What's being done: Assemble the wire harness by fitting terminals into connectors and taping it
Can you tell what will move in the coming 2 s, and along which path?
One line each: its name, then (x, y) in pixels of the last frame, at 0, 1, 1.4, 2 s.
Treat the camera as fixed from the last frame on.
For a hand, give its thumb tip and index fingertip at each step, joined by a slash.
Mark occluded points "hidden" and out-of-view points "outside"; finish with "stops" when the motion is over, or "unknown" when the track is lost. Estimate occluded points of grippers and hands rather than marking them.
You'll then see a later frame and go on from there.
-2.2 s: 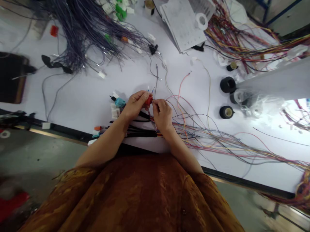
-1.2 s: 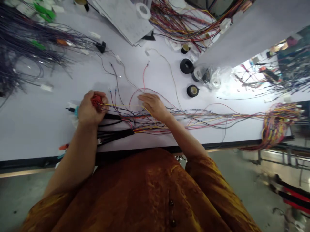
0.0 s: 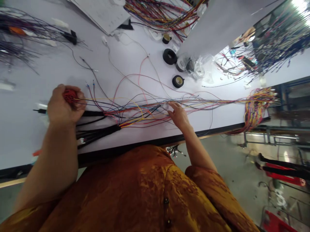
right hand: (169, 111)/(166, 104) (116, 75)/(108, 69) (151, 95)/(150, 98) (151, 116)/(148, 112)

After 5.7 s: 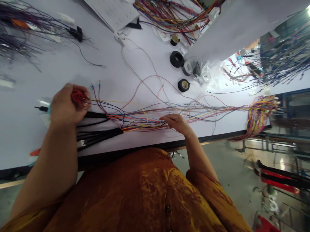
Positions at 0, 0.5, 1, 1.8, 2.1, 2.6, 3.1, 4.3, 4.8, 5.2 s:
red plastic connector: (78, 97) (77, 96) (78, 96) (78, 96) (75, 94) (76, 95) (72, 94) (77, 90) (79, 91) (82, 93)
multicoloured wire harness: (144, 120) (144, 121) (143, 120) (134, 121) (132, 121) (132, 122) (132, 122) (141, 118) stops
left hand: (71, 85)/(82, 88) (68, 86)/(82, 90) (69, 85)/(81, 89) (65, 77)/(81, 81) (62, 76)/(74, 79) (61, 76)/(71, 77) (57, 77)/(72, 80) (65, 78)/(76, 81) (71, 81)/(78, 84) (78, 85)/(81, 87)
right hand: (164, 118)/(161, 121) (161, 129)/(168, 132) (220, 97)/(210, 105) (74, 72)/(81, 84) (90, 87)/(99, 95) (84, 82)/(87, 87) (79, 84)/(87, 90) (94, 96)/(98, 100) (90, 93)/(96, 100) (90, 92)/(95, 99)

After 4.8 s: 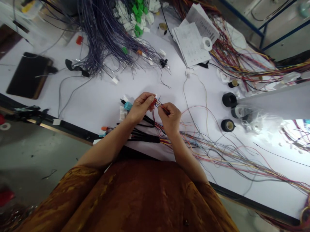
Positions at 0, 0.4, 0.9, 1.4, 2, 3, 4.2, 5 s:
multicoloured wire harness: (186, 142) (187, 142) (190, 141) (192, 142) (192, 142) (190, 142) (188, 141) (177, 141)
left hand: (155, 96)/(154, 97) (157, 100)/(155, 100) (157, 98)/(156, 100) (157, 98)/(156, 100) (159, 101)/(157, 101) (160, 103)/(158, 103) (146, 95)/(154, 97) unknown
right hand: (160, 107)/(160, 113) (160, 106)/(159, 111) (164, 105)/(163, 110) (161, 109)/(161, 116) (163, 107)/(162, 112) (162, 110)/(162, 114) (253, 139)/(237, 139) (137, 90)/(137, 90)

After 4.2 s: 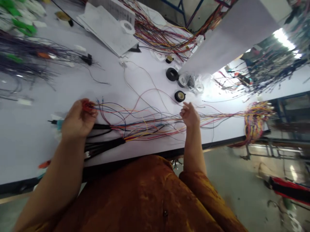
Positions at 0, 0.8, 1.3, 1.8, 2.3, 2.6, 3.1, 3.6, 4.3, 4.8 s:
red plastic connector: (87, 106) (89, 106) (89, 106) (87, 106) (92, 109) (90, 107) (95, 110) (96, 113) (57, 125) (49, 136)
multicoloured wire harness: (148, 126) (129, 131) (131, 130) (142, 127) (141, 126) (141, 125) (148, 128) (138, 130) (147, 131) (134, 133)
right hand: (193, 97)/(186, 104) (48, 101)/(44, 101) (96, 101)/(97, 105) (97, 106)/(100, 111) (97, 105)/(99, 110) (99, 106)/(100, 111) (99, 104)/(101, 108) (99, 107)/(102, 110) (113, 125)/(113, 129) (75, 133)/(70, 128)

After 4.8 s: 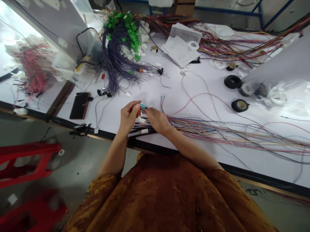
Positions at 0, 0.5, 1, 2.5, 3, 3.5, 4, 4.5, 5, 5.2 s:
red plastic connector: (139, 112) (137, 110) (137, 110) (139, 106) (141, 106) (142, 100) (142, 100) (146, 107) (158, 115) (144, 98)
multicoloured wire harness: (184, 127) (183, 126) (193, 127) (191, 125) (194, 125) (193, 126) (195, 125) (201, 124) (206, 123) (203, 124)
black tape roll with tan core: (240, 106) (240, 106) (240, 106) hidden (158, 104) (164, 118) (168, 118) (177, 108) stops
left hand: (141, 105)/(143, 103) (145, 110)/(139, 106) (146, 109)/(139, 104) (149, 107)/(141, 101) (150, 107)/(142, 102) (154, 103)/(155, 106) (155, 102)/(156, 107) (163, 108)/(162, 107) (172, 114)/(168, 114) (164, 106)/(163, 110)
right hand: (147, 115)/(145, 112) (147, 113)/(146, 115) (249, 106)/(249, 107) unknown

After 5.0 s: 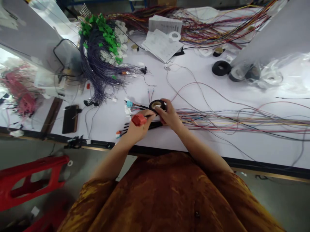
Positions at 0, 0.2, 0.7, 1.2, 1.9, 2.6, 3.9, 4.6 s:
red plastic connector: (139, 119) (123, 103) (127, 98) (127, 100) (128, 102) (122, 107) hidden hidden
multicoloured wire harness: (189, 119) (189, 120) (188, 120) (189, 120) (190, 120) (181, 117) (170, 112) (176, 122)
black tape roll with tan core: (157, 107) (161, 108) (164, 110) (155, 108) (161, 113) (206, 91) (243, 88) (243, 88)
white connector with thin wires: (168, 67) (168, 67) (168, 67) (168, 67) (168, 67) (168, 67) (168, 67) (151, 73)
left hand: (154, 116)/(150, 115) (145, 108)/(147, 111) (153, 106)/(152, 108) unknown
right hand: (157, 108)/(159, 104) (162, 106)/(162, 102) (164, 110)/(166, 102) (163, 117)/(159, 107) (159, 116)/(157, 110) (198, 89)/(202, 90) (176, 115)/(172, 110) unknown

